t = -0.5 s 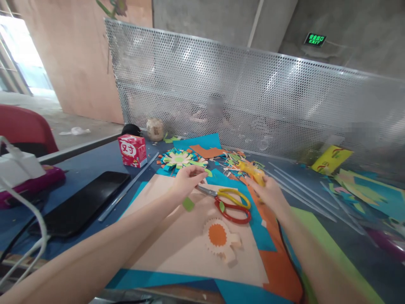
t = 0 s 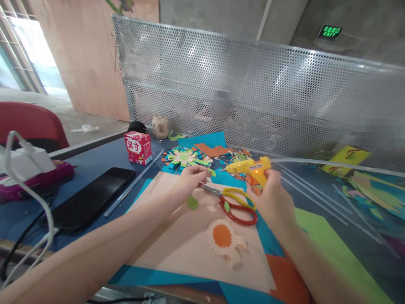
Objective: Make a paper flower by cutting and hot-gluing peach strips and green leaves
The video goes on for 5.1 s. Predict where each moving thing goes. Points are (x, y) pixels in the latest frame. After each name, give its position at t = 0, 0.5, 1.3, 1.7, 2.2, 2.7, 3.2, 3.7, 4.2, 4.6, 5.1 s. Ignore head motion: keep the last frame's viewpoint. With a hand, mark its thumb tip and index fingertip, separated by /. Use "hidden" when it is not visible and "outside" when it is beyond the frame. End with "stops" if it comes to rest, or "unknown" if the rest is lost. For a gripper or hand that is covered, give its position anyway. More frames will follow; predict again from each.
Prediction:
yellow hot glue gun: (252, 169) (246, 171) (247, 171) (245, 171) (245, 170) (245, 170) (248, 169) (251, 176) (243, 181) stops
peach paper flower with orange center: (222, 236) (222, 236) (222, 236) (222, 236) (222, 236) (222, 236) (222, 236) (222, 236) (222, 236) (221, 236) (222, 226)
small green paper leaf: (212, 172) (211, 171) (211, 172) (210, 171) (210, 171) (210, 171) (213, 168) (211, 166) (217, 174) stops
left hand: (213, 174)/(209, 175) (210, 174)/(207, 176) (209, 174)/(206, 176) (209, 174)/(206, 176) (210, 173)/(206, 176) (210, 173)/(206, 176) (211, 169)/(206, 172) (212, 168)/(207, 169) (218, 174)/(212, 176) (222, 178)/(215, 180) (219, 176)/(214, 179)
right hand: (250, 182)/(263, 174) (248, 184)/(257, 176) (247, 184)/(258, 176) (248, 183)/(255, 177) (250, 183)/(253, 179) (251, 183)/(253, 180) (245, 183)/(256, 177) (247, 182)/(257, 183) (239, 201)/(248, 204) (237, 238)/(259, 242) (232, 209)/(235, 212)

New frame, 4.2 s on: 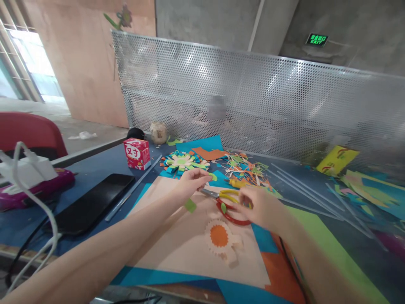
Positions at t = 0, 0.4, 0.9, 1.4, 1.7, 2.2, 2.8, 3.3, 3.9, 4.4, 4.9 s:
peach paper flower with orange center: (219, 236) (218, 236) (219, 226) (220, 200) (228, 200) (222, 205) (222, 201) (224, 201) stops
small green paper leaf: (213, 177) (216, 181) (215, 179) (210, 176) (211, 176) (216, 182) (217, 182) (222, 187) stops
left hand: (214, 177)/(209, 179) (218, 181)/(212, 182) (215, 179)/(211, 182) (211, 175)/(208, 178) (212, 176)/(209, 178) (216, 182)/(216, 183) (215, 184)/(217, 183) (220, 187)/(220, 186) stops
right hand: (235, 202)/(244, 204) (234, 238)/(254, 240) (228, 209)/(231, 213) (233, 191)/(234, 195) (238, 188)/(239, 192) (231, 190)/(233, 190) (229, 197)/(234, 188) (232, 193)/(236, 184) stops

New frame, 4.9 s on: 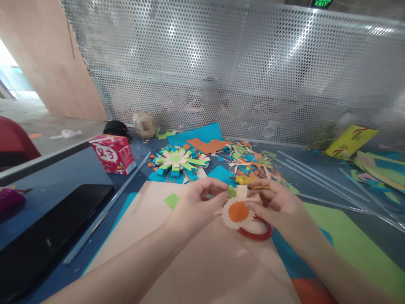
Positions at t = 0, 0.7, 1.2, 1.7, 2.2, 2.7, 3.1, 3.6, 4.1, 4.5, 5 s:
peach paper flower with orange center: (238, 212) (239, 212) (238, 212) (237, 209) (236, 211) (236, 211) (236, 211) (236, 212) (236, 211) (248, 201) (249, 209)
small green paper leaf: (232, 192) (233, 192) (233, 192) (233, 189) (233, 190) (233, 190) (233, 191) (233, 192) (232, 191) (240, 211) (247, 238)
left hand: (230, 193)/(229, 193) (231, 193)/(229, 192) (236, 197)/(229, 192) (234, 193)/(226, 189) (234, 189)/(230, 188) (234, 191)/(227, 194) (236, 195)/(229, 195) (235, 200)/(227, 199) (231, 190)/(227, 195) (230, 211)/(236, 202) (232, 214)/(239, 225)
right hand: (247, 200)/(250, 186) (247, 200)/(251, 187) (247, 201)/(251, 187) (248, 199)/(251, 188) (246, 200)/(250, 189) (246, 200)/(249, 190) (247, 200)/(249, 190) (245, 200)/(248, 191) (246, 202)/(249, 192) (265, 208)/(263, 211) (277, 226)/(277, 245)

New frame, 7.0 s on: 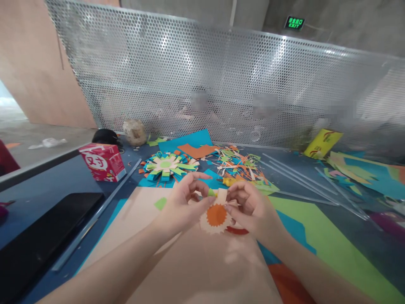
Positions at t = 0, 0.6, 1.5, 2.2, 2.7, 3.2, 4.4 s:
yellow hot glue gun: (235, 181) (235, 181) (251, 188) (248, 172) (260, 161) (262, 159) (299, 146)
peach paper flower with orange center: (216, 215) (214, 215) (212, 259) stops
small green paper leaf: (212, 193) (216, 192) hidden hidden hidden hidden (221, 233)
left hand: (214, 195)/(209, 179) (212, 215)/(206, 199) (260, 197)/(235, 197) (258, 190)/(244, 188) (263, 175)/(256, 173) (272, 171)/(269, 166) (241, 159)/(235, 152)
right hand: (226, 204)/(231, 195) (258, 175)/(259, 178) (262, 178)/(259, 179) (286, 170)/(267, 169) (272, 185)/(266, 182) (265, 169)/(261, 167) (293, 158)/(297, 162)

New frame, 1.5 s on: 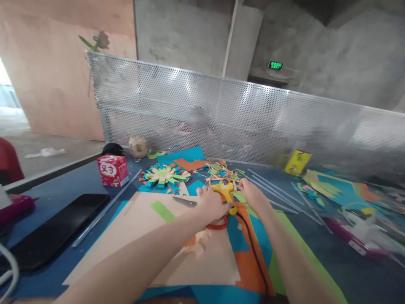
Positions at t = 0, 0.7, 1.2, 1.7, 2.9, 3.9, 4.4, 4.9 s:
yellow hot glue gun: (226, 193) (222, 179) (229, 171) (232, 171) (251, 162) (250, 168) (248, 171) (237, 175)
small green paper leaf: hidden hidden hidden hidden (201, 213) (201, 213) (201, 213) (195, 198)
left hand: (233, 200)/(216, 202) (230, 194)/(222, 193) (233, 183)/(230, 182) (240, 180)/(240, 177) (222, 171)/(219, 166) (216, 164)/(212, 160) (208, 202)/(205, 194) (199, 213)/(202, 214)
right hand: (239, 188)/(238, 189) (250, 180)/(239, 179) (237, 188)/(234, 187) (233, 177)/(233, 177) (249, 170)/(253, 173) (243, 175)/(244, 173) (240, 179)/(241, 178) (231, 185)/(231, 187)

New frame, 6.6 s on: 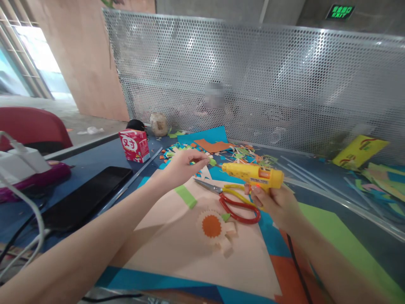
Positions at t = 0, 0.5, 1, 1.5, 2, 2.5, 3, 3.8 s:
yellow hot glue gun: (256, 177) (256, 176) (255, 176) (255, 176) (256, 175) (255, 175) (264, 168) (259, 183)
right hand: (252, 188)/(258, 204) (251, 186)/(252, 198) (251, 187)/(259, 203) (250, 187)/(261, 204) (251, 186)/(259, 201) (251, 185)/(257, 199) (263, 170)/(256, 185) (257, 183)/(267, 196)

